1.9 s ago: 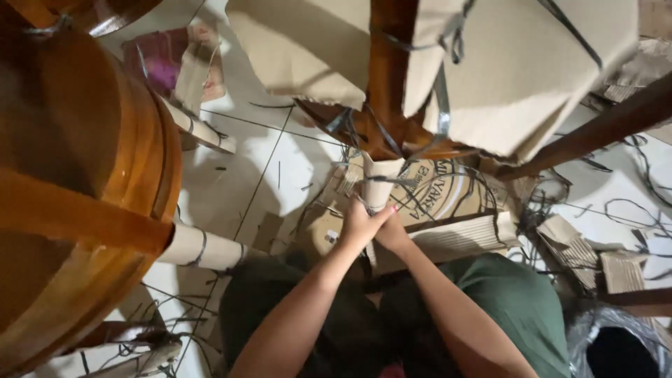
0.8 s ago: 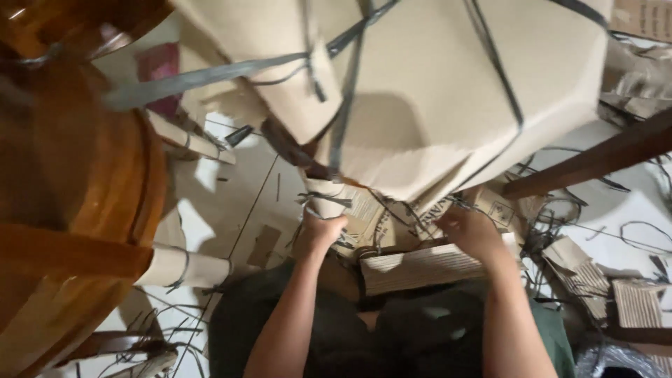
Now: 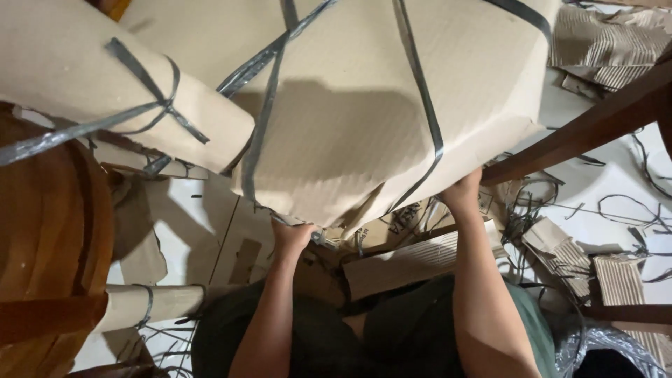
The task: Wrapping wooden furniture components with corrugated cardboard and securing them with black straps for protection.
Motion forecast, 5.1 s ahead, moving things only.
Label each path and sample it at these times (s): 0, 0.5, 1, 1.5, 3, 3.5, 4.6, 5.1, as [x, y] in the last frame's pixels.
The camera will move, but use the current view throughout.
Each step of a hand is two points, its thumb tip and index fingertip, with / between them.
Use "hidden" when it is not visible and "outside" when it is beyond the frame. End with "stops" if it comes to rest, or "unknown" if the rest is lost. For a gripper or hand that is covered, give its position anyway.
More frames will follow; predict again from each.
wooden chair wrapped in cardboard: [352, 110] [370, 103] [346, 107] [353, 108] [291, 152] stops
left hand: [310, 229]/[297, 207] [298, 201]/[287, 182] [287, 181]/[266, 156] [313, 238]/[269, 200] [336, 228]/[313, 205] [337, 258]/[339, 241] [374, 272]/[377, 265] [374, 285]/[380, 278]
right hand: [431, 173]/[457, 158] [424, 194]/[451, 178] [403, 195]/[415, 192] [393, 207]/[407, 198] [376, 234]/[371, 212] [369, 233]/[363, 228] [409, 219]/[399, 188] [372, 226]/[399, 204]

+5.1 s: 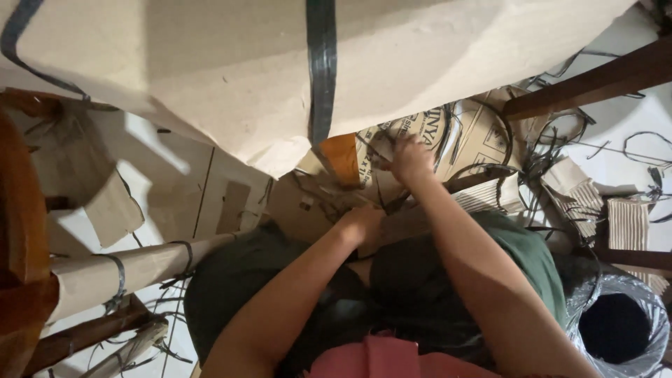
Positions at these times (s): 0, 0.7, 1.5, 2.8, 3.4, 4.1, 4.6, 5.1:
corrugated cardboard strip: [430, 215] [430, 215] [427, 217] [432, 235] [349, 187] [339, 177] [341, 169] [336, 161]
left hand: [379, 234]/[384, 226] [377, 223]/[376, 224] [355, 204]/[376, 190] [351, 252]/[341, 212] [331, 189]/[317, 170] [308, 167]/[303, 151] [327, 144]/[316, 125] [348, 166]/[304, 141]
right hand: [376, 169]/[407, 144] [413, 166]/[417, 160] [411, 220]/[408, 201] [438, 254]/[400, 210] [404, 185]/[345, 168] [361, 144]/[395, 129] [366, 131]/[370, 122] [363, 142]/[367, 134]

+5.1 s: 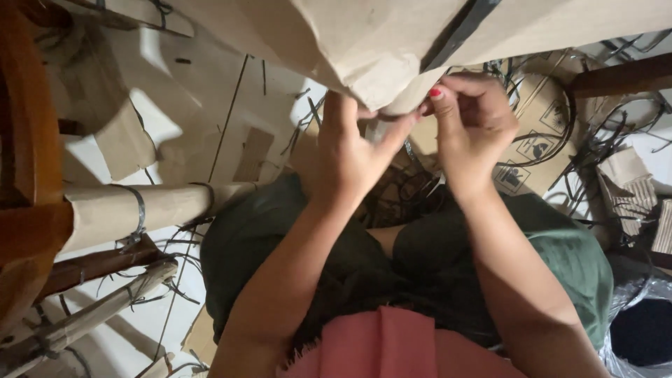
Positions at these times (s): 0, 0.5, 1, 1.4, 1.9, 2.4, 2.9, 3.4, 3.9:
corrugated cardboard strip: [399, 107] [404, 121] [409, 118] [409, 119] [406, 116] [403, 119] [392, 128] stops
black plastic strap: hidden [412, 157] [410, 143] [501, 127] [515, 83] [493, 71] [467, 94] [415, 106] [420, 110]
left hand: [413, 115]/[365, 77] [405, 105]/[364, 85] [398, 109]/[375, 91] [405, 113]/[378, 64] [401, 110]/[380, 66] [399, 107]/[342, 52] [371, 76]/[340, 71] [388, 104]/[399, 107] [402, 101]/[418, 107]
right hand: [435, 87]/[441, 78] [374, 178]/[383, 177] [438, 156]/[427, 155] [524, 120]/[521, 129] [522, 65]/[513, 71] [484, 66]/[482, 85] [424, 89]/[458, 96] [413, 99]/[434, 101] [413, 137]/[412, 136]

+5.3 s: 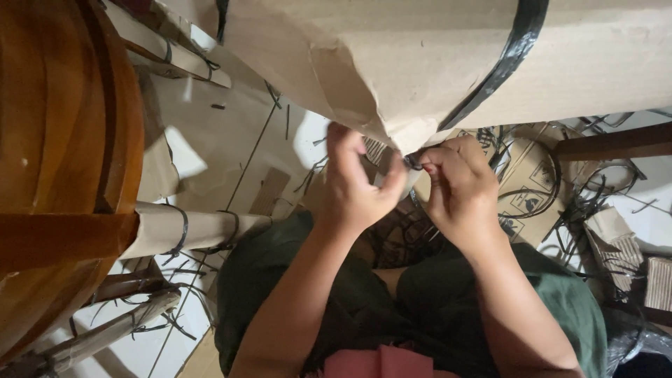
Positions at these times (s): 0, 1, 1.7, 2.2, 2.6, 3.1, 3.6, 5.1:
black plastic strap: [413, 161] [408, 162] [420, 173] [411, 168] [450, 174] [439, 165] [431, 172] [421, 180]
left hand: [389, 152]/[364, 125] [402, 162]/[394, 166] [399, 137]/[408, 136] [388, 156]/[374, 150] [360, 142]/[365, 132] [364, 149]/[364, 143] [363, 123]/[377, 99] [397, 140]/[399, 142]
right hand: [428, 156]/[422, 161] [429, 157]/[434, 160] [414, 185]/[424, 183] [420, 179]/[424, 180] [453, 166]/[444, 175] [439, 158]/[438, 162] [431, 169]/[436, 173] [422, 182]/[422, 189]

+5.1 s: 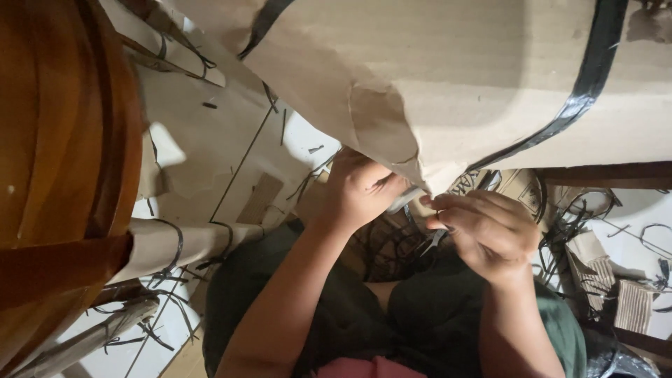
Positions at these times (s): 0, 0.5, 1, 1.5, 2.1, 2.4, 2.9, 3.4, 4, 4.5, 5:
black plastic strap: [433, 208] [432, 206] [438, 201] hidden hidden hidden [444, 204] [445, 199] [442, 208] [438, 216] [438, 216]
left hand: [408, 162]/[410, 166] [416, 187]/[421, 186] [414, 171]/[406, 158] [414, 178]/[399, 181] [410, 174]/[386, 206] [414, 180]/[385, 212] [423, 174]/[384, 155] [424, 186]/[403, 150] [405, 178]/[365, 148] [387, 200]/[388, 180] [383, 221]/[387, 217]
right hand: [437, 213]/[435, 219] [434, 191]/[442, 190] [444, 184]/[438, 188] [446, 176]/[445, 184] [444, 165]/[447, 181] [461, 172]/[447, 184] [450, 177]/[441, 176] [441, 180]/[438, 175] [446, 179]/[451, 181] [439, 225]/[444, 202] [393, 229]/[389, 220]

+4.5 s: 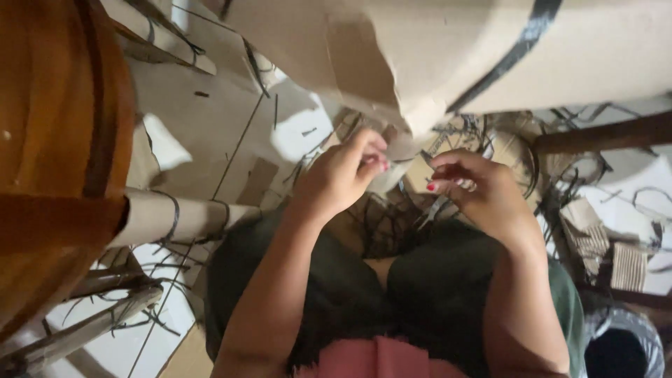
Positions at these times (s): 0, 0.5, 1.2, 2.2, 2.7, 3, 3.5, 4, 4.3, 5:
black plastic strap: [412, 158] [412, 158] [412, 158] [412, 158] [438, 124] [429, 128] [423, 129] stops
black plastic strap: hidden hidden hidden hidden hidden hidden hidden [385, 200] [406, 188] [400, 175]
left hand: [380, 168]/[380, 147] [378, 194]/[383, 191] [387, 200]/[386, 210] [362, 179]/[365, 190] [373, 130]/[363, 136] [376, 129]/[370, 133] [361, 137]/[362, 137] [371, 187]/[371, 187] [396, 187]/[411, 185] [400, 178]/[404, 172]
right hand: [432, 189]/[436, 166] [390, 206]/[386, 198] [403, 198]/[402, 192] [516, 142]/[509, 139] [435, 131]/[427, 133] [427, 135]/[418, 139] [424, 138]/[425, 143] [417, 175]/[413, 166] [413, 203]/[410, 192] [415, 185]/[414, 180]

